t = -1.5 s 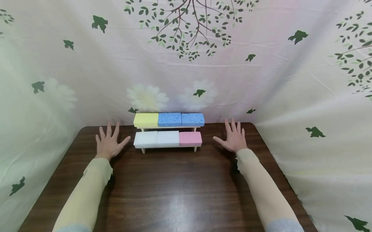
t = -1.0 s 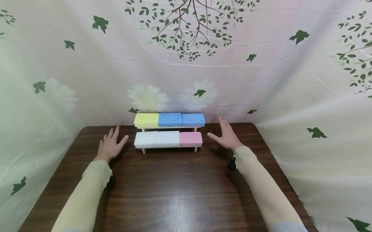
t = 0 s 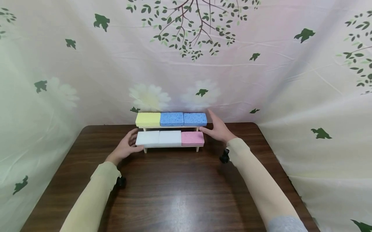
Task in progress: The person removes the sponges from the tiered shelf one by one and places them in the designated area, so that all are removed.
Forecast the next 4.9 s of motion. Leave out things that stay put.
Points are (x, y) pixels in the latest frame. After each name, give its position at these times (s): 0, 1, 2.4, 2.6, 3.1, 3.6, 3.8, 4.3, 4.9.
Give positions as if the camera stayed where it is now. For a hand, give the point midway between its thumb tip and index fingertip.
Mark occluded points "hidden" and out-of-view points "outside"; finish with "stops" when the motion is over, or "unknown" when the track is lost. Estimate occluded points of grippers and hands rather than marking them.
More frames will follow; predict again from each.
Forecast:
blue sponge: (195, 119) (195, 119) (205, 120) (206, 120) (213, 121) (216, 123) (217, 125) (215, 129) (213, 133)
right hand: (207, 118) (203, 117) (214, 120) (216, 120) (223, 121) (226, 123) (226, 125) (225, 127) (222, 132)

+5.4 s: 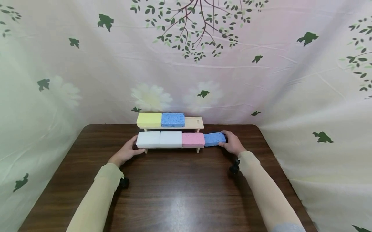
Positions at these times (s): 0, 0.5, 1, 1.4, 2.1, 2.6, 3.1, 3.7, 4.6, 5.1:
right hand: (224, 138) (225, 141) (224, 142) (224, 142) (224, 141) (223, 133) (213, 127) (200, 123) (186, 119) (183, 119)

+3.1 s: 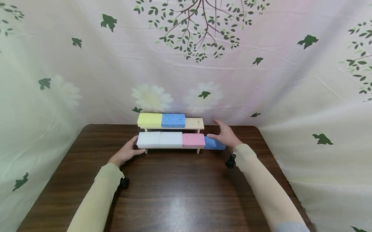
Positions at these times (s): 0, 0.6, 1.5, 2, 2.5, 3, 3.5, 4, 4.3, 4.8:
blue sponge: (174, 121) (174, 121) (174, 121) (173, 120) (174, 120) (175, 120) (179, 120) (183, 120) (186, 121) (191, 122)
right hand: (214, 128) (201, 124) (186, 120) (184, 119) (183, 119) (185, 119) (188, 119) (193, 120) (196, 120) (201, 122)

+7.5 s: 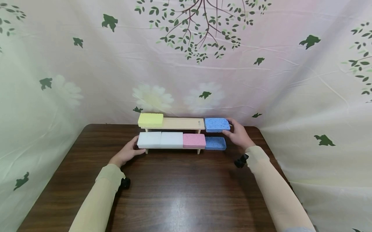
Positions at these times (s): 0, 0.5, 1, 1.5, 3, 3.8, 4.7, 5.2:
blue sponge: (217, 124) (222, 127) (227, 131) (232, 134) (239, 142) (239, 143) stops
right hand: (228, 125) (233, 127) (238, 131) (242, 134) (250, 143) stops

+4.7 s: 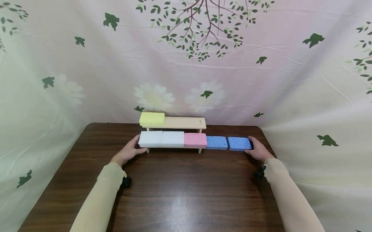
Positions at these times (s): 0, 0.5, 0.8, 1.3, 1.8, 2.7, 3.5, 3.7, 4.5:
right hand: (251, 145) (249, 143) (247, 140) (240, 135) (229, 130) (213, 125) (193, 122) (190, 122) (177, 121)

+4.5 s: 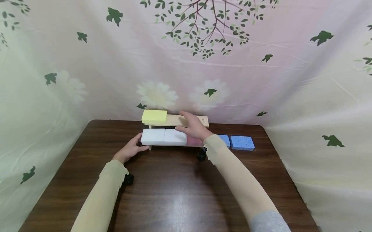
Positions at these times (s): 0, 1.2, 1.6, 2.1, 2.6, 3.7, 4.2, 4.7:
yellow sponge: (154, 116) (154, 116) (154, 116) (155, 116) (155, 116) (160, 116) (161, 116) (165, 117)
right hand: (179, 120) (167, 118) (165, 116) (163, 118) (164, 115) (170, 116) (172, 116) (174, 117)

